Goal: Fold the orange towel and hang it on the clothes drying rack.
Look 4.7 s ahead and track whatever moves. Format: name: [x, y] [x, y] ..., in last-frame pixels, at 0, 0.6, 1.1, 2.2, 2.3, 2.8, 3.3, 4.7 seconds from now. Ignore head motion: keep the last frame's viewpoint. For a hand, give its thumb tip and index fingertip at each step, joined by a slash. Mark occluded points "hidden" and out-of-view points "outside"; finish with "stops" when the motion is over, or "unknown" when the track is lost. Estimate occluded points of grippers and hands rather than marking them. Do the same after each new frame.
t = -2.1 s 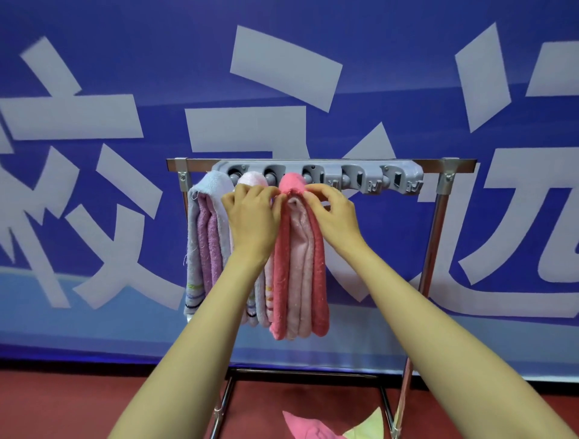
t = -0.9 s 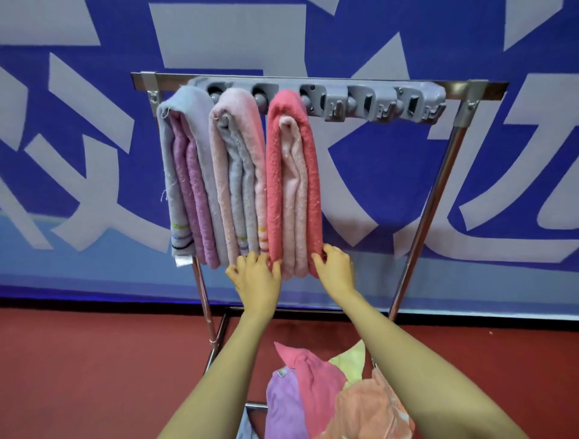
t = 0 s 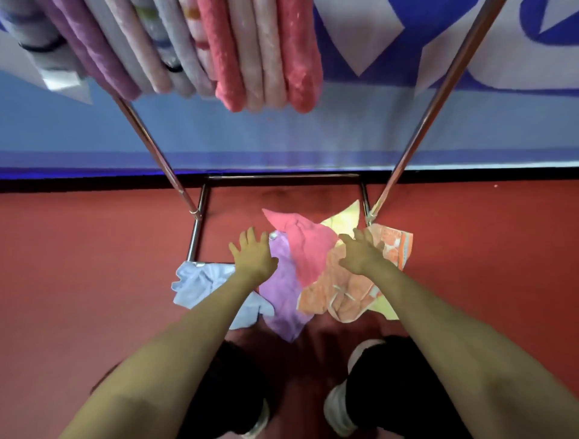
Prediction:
orange patterned towel: [351, 282] [363, 257] [361, 258] [267, 250] [265, 245] [269, 224] [301, 249] [276, 237]
left hand: [275, 257]/[264, 231] [319, 279]/[315, 274] [330, 276]/[319, 260] [254, 195]/[261, 191] [245, 192]/[254, 187] [236, 192]/[241, 194] [297, 281]/[287, 235] [243, 193]/[247, 194]
right hand: [342, 259]/[341, 233] [343, 272]/[339, 253] [336, 255]/[331, 254] [297, 261]/[295, 230] [287, 264]/[287, 242] [297, 231]/[297, 232] [305, 207]/[302, 208] [336, 215]/[329, 214]

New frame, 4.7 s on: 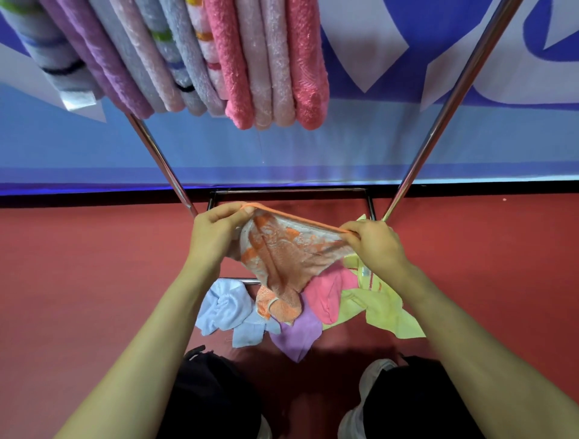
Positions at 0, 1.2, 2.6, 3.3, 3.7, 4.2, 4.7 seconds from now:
orange patterned towel: [285, 253] [294, 248] [296, 263] [286, 246] [284, 249] [314, 260] [442, 219]
left hand: [253, 209]/[256, 210] [278, 230]/[277, 223] [304, 221]/[303, 215] [276, 212]/[280, 198] [253, 206]/[254, 192] [212, 116]/[175, 102] unknown
right hand: [344, 230]/[338, 229] [334, 226]/[321, 213] [305, 218]/[313, 222] [325, 236]/[328, 209] [333, 227]/[333, 222] [401, 130]/[420, 122] unknown

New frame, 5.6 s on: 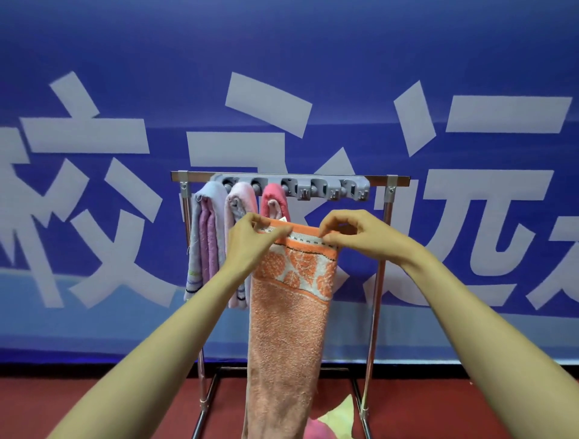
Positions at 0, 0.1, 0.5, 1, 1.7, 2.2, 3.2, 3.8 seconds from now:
orange patterned towel: [288, 321] [285, 323] [283, 326] [300, 326] [296, 326] [301, 329] [311, 330] [317, 331]
left hand: [289, 226]/[270, 223] [292, 226]/[269, 224] [283, 230]/[283, 232] [295, 243]/[285, 234] [292, 233]/[275, 222] [290, 236]/[274, 228] [301, 296]/[292, 294] [309, 330]/[294, 305]
right hand: [324, 238]/[319, 236] [317, 243]/[312, 239] [311, 243]/[305, 241] [298, 235]/[302, 220] [305, 233]/[305, 212] [316, 235]/[308, 196] [308, 218]/[309, 215] [310, 214]/[309, 213]

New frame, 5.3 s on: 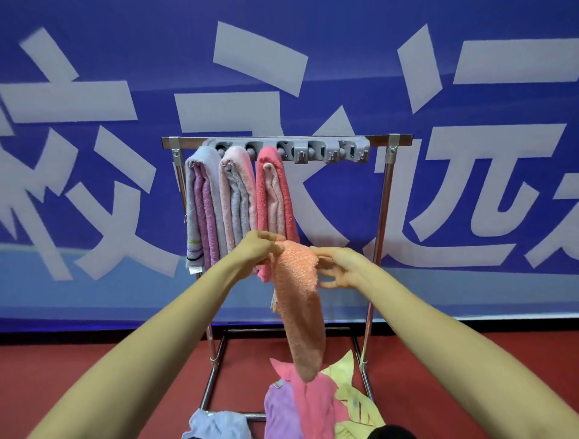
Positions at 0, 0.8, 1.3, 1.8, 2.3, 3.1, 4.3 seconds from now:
orange patterned towel: [299, 290] [303, 293] [313, 273] [321, 282] [294, 292] [289, 285] [284, 295]
left hand: [280, 251]/[285, 243] [283, 230]/[279, 230] [300, 238]/[282, 223] [301, 239]/[291, 228] [293, 240]/[279, 221] [285, 218]/[282, 223] [275, 245]/[276, 222]
right hand: [307, 254]/[306, 255] [311, 246]/[309, 226] [326, 215]/[328, 202] [331, 220]/[331, 209] [309, 247]/[319, 246] [316, 235]/[316, 229] [286, 248]/[306, 252]

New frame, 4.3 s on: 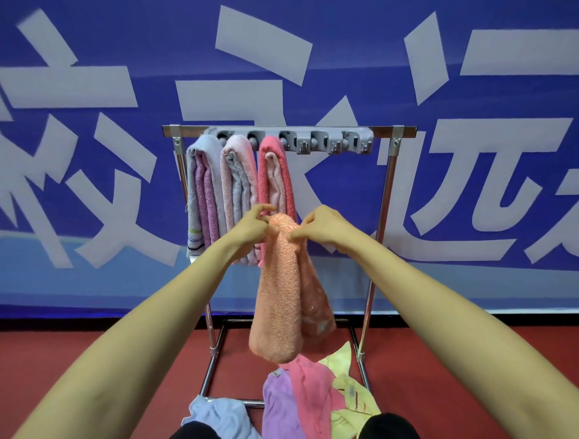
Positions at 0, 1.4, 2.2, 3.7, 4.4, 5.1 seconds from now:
orange patterned towel: [285, 285] [304, 267] [332, 245] [327, 265] [323, 194] [312, 198]
left hand: [276, 235]/[278, 212] [308, 198]/[309, 179] [332, 184]/[333, 185] [326, 196]/[332, 193] [311, 148]/[318, 133] [297, 136]/[291, 128]
right hand: [288, 238]/[307, 242] [328, 167]/[323, 180] [343, 184]/[335, 178] [339, 182]/[332, 179] [321, 146]/[319, 139] [311, 142]/[311, 138]

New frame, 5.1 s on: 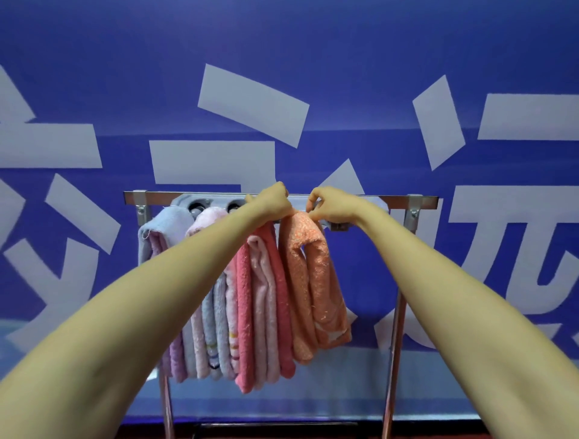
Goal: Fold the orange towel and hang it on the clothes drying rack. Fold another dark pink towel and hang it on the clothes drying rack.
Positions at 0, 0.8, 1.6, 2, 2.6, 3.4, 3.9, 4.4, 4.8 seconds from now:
orange patterned towel: [310, 276] [312, 292] [316, 280] [300, 282] [299, 283] [319, 340] hidden hidden hidden
left hand: [290, 208]/[284, 197] [284, 255]/[281, 249] [318, 325]/[315, 329] [301, 333]/[295, 339] [287, 372]/[288, 377] outside outside outside outside
right hand: [309, 217]/[310, 211] [322, 258]/[326, 248] [354, 330]/[362, 328] [315, 348]/[323, 350] [306, 373]/[311, 374] outside outside outside outside

